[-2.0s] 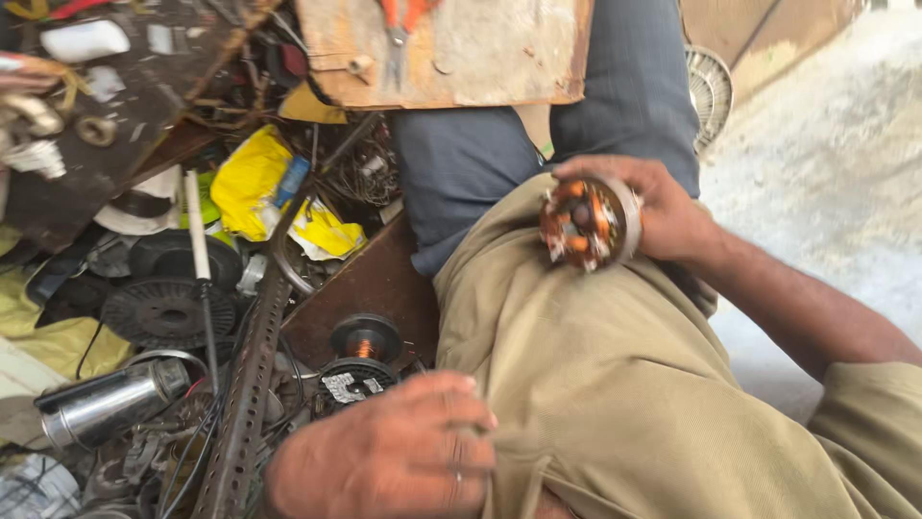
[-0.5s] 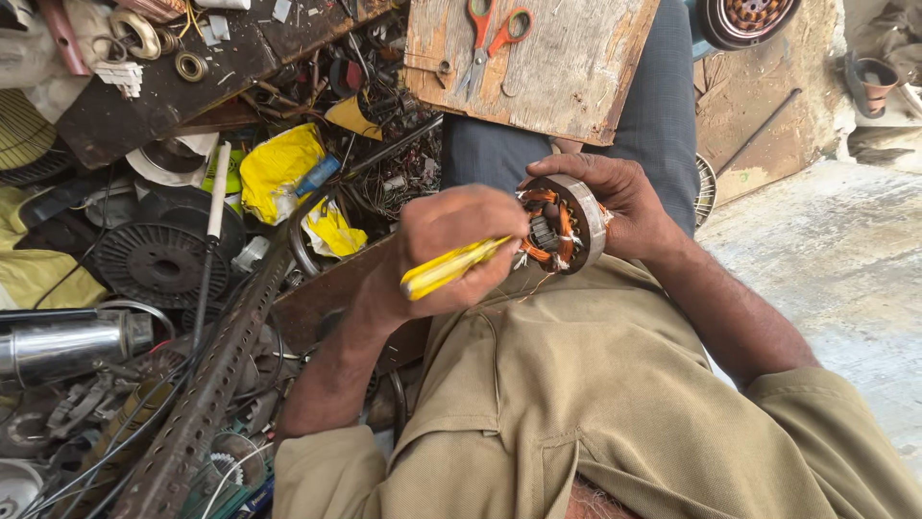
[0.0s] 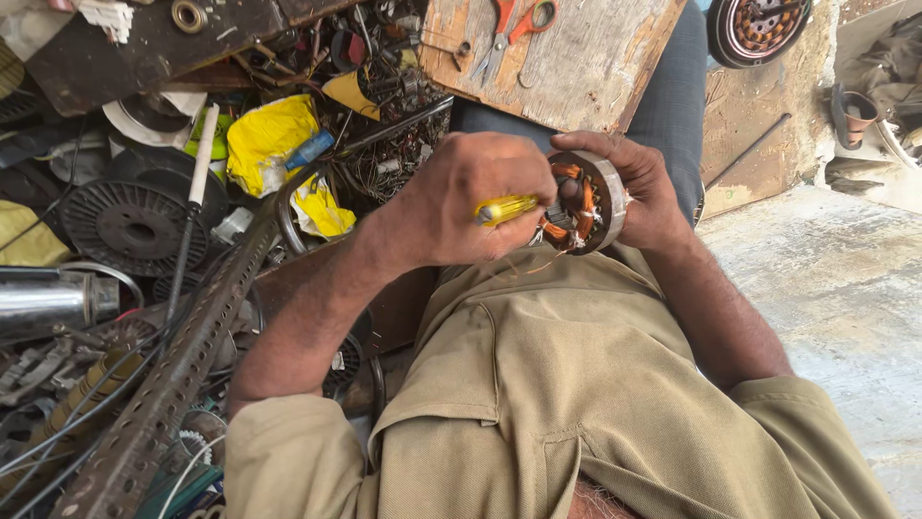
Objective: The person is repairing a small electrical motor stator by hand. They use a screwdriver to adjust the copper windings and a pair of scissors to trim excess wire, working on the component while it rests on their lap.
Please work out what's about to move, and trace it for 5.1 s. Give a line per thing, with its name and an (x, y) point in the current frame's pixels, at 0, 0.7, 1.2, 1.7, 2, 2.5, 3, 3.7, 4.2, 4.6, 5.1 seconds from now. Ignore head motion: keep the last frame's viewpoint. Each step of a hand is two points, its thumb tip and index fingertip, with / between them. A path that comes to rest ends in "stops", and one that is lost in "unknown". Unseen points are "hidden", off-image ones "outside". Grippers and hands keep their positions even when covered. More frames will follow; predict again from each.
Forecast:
yellow-handled screwdriver: (507, 209) (510, 239) (492, 215) (506, 218) (498, 224) (502, 211) (512, 218) (515, 217) (509, 214) (497, 203) (516, 201)
left hand: (537, 213)/(540, 197) (536, 223)/(541, 214) (535, 214)/(535, 197) (542, 217)/(541, 208) (525, 220)/(530, 216) (533, 211)/(537, 194) (541, 218)/(547, 204) (544, 220)/(549, 211) (530, 212)/(540, 207) (531, 207)/(536, 197) (545, 203)/(543, 198)
right hand: (566, 192)/(558, 145) (568, 194)/(556, 141) (563, 192)/(549, 144) (563, 188)/(550, 143) (558, 193)/(545, 148) (568, 189)/(555, 145) (574, 179)/(562, 139) (578, 183)/(562, 141) (575, 186)/(562, 140) (579, 174)/(566, 136) (586, 169)/(572, 136)

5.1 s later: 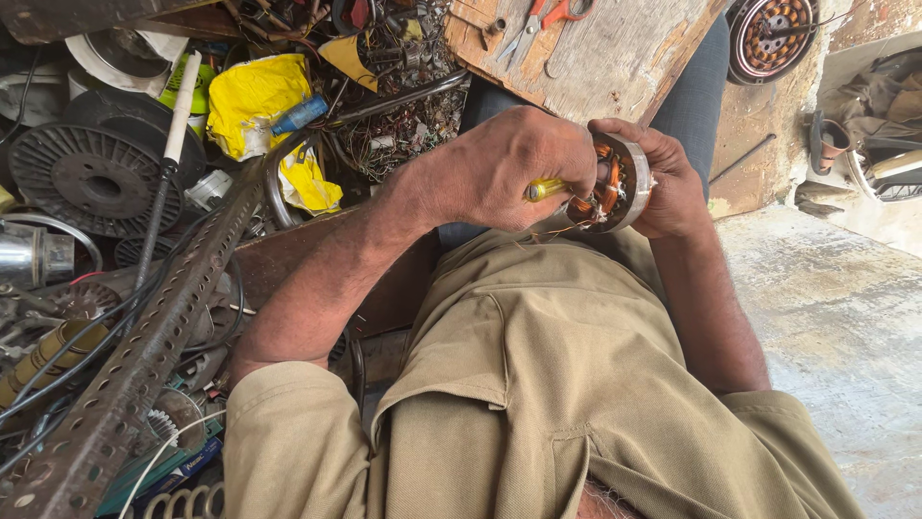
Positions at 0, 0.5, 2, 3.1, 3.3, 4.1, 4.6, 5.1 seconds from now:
motor stator with copper windings: (609, 182) (605, 192) (600, 196) (590, 203) (594, 202) (603, 192) (628, 176) (613, 171)
yellow-handled screwdriver: (545, 189) (528, 196) (525, 205) (533, 215) (536, 210) (554, 210) (468, 136) (580, 115)
left hand: (574, 195)/(574, 189) (551, 205)/(561, 197) (550, 209)/(561, 198) (549, 197)/(548, 198) (558, 203)/(565, 198) (569, 188)/(568, 191) (522, 134)/(535, 105) (591, 141)/(585, 118)
right hand: (611, 166)/(602, 130) (592, 178)/(587, 139) (595, 185)/(584, 146) (590, 193)/(573, 156) (593, 194)/(574, 155) (593, 178)/(581, 144) (632, 167)/(635, 123) (611, 158)/(637, 101)

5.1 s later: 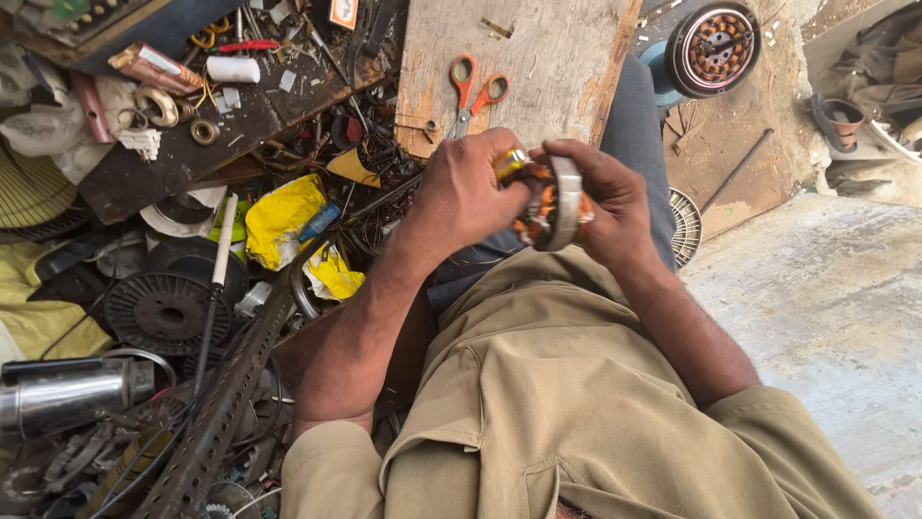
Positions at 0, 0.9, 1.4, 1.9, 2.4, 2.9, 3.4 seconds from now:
motor stator with copper windings: (550, 202) (502, 203) (493, 198) (492, 168) (488, 156) (487, 150) (487, 100)
yellow-handled screwdriver: (510, 164) (469, 161) (461, 160) (456, 129) (449, 99) (446, 95) (459, 47)
left hand: (525, 183)/(516, 165) (504, 184)/(505, 174) (495, 182)/(493, 174) (486, 155)/(489, 145) (488, 137)/(495, 123) (471, 118)/(494, 104) (475, 69)/(493, 60)
right hand: (543, 193)/(547, 143) (534, 193)/(516, 158) (532, 190)/(513, 156) (528, 161)/(512, 127) (526, 207)/(512, 168) (532, 177)/(502, 160) (525, 128)/(502, 120)

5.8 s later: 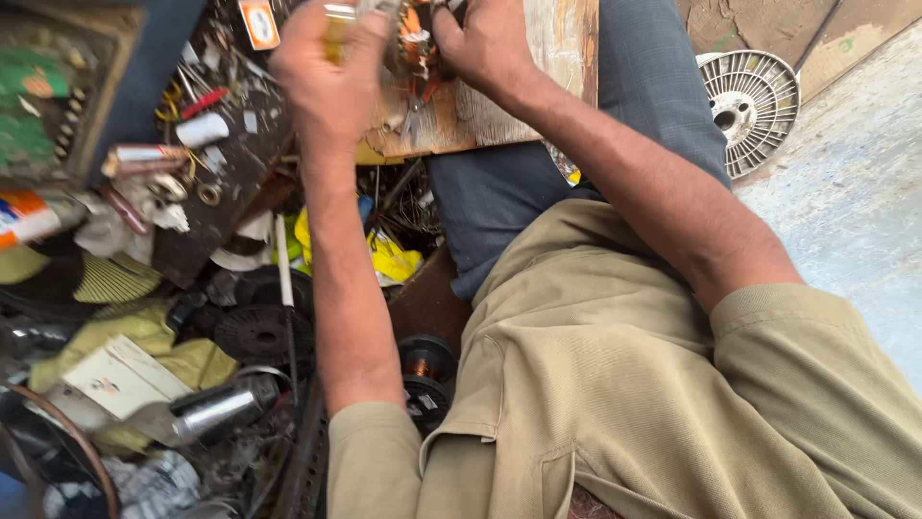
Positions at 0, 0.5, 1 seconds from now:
motor stator with copper windings: (412, 37) (410, 64) (418, 77)
yellow-handled screwdriver: (337, 32) (353, 68) (361, 81)
left hand: (361, 14)/(346, 4) (388, 61)/(364, 67) (397, 70)/(363, 76)
right hand: (444, 3)/(453, 11) (458, 89)/(439, 62) (465, 74)/(427, 59)

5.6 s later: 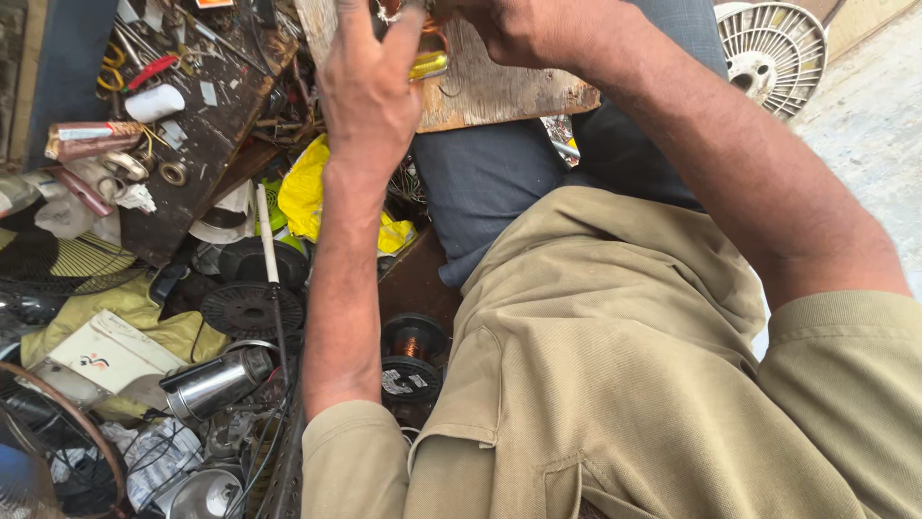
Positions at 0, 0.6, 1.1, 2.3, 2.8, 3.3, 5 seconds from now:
motor stator with copper windings: (403, 12) outside outside outside (414, 6) (409, 29) (411, 19)
yellow-handled screwdriver: (426, 65) (423, 45) (432, 56) (431, 43) (304, 89) (349, 31) (372, 9)
left hand: (400, 54)/(406, 17) (396, 40)/outside (399, 31)/(411, 6) (425, 37)/(418, 28) (332, 59)/(314, 40) outside/(369, 34) outside
right hand: (483, 18)/(447, 6) (484, 17)/outside (472, 7)/(459, 1) outside unknown

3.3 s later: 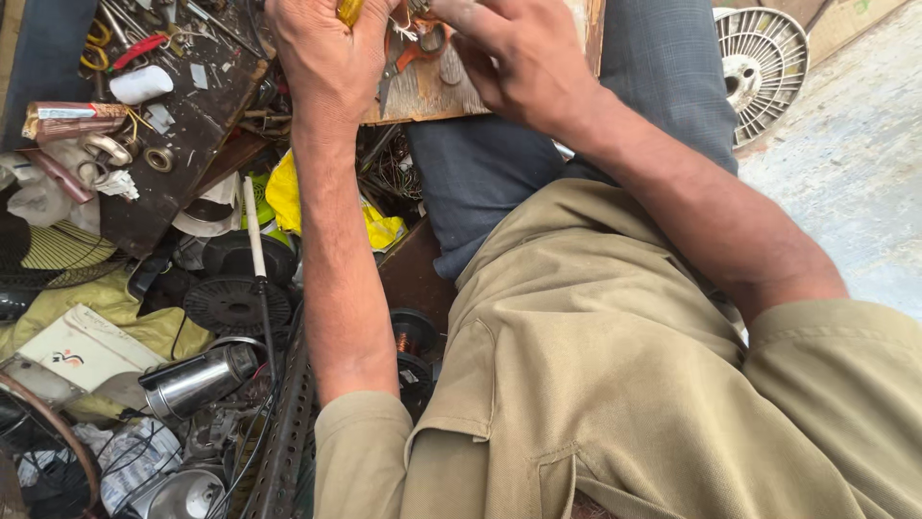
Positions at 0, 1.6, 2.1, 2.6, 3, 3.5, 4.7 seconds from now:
motor stator with copper windings: (412, 14) (412, 6) (415, 7) (417, 8) outside outside (435, 15)
yellow-handled screwdriver: (350, 12) outside outside outside outside (418, 28) outside
left hand: outside/(369, 17) outside unknown
right hand: (478, 44)/(452, 19) (449, 9)/outside unknown

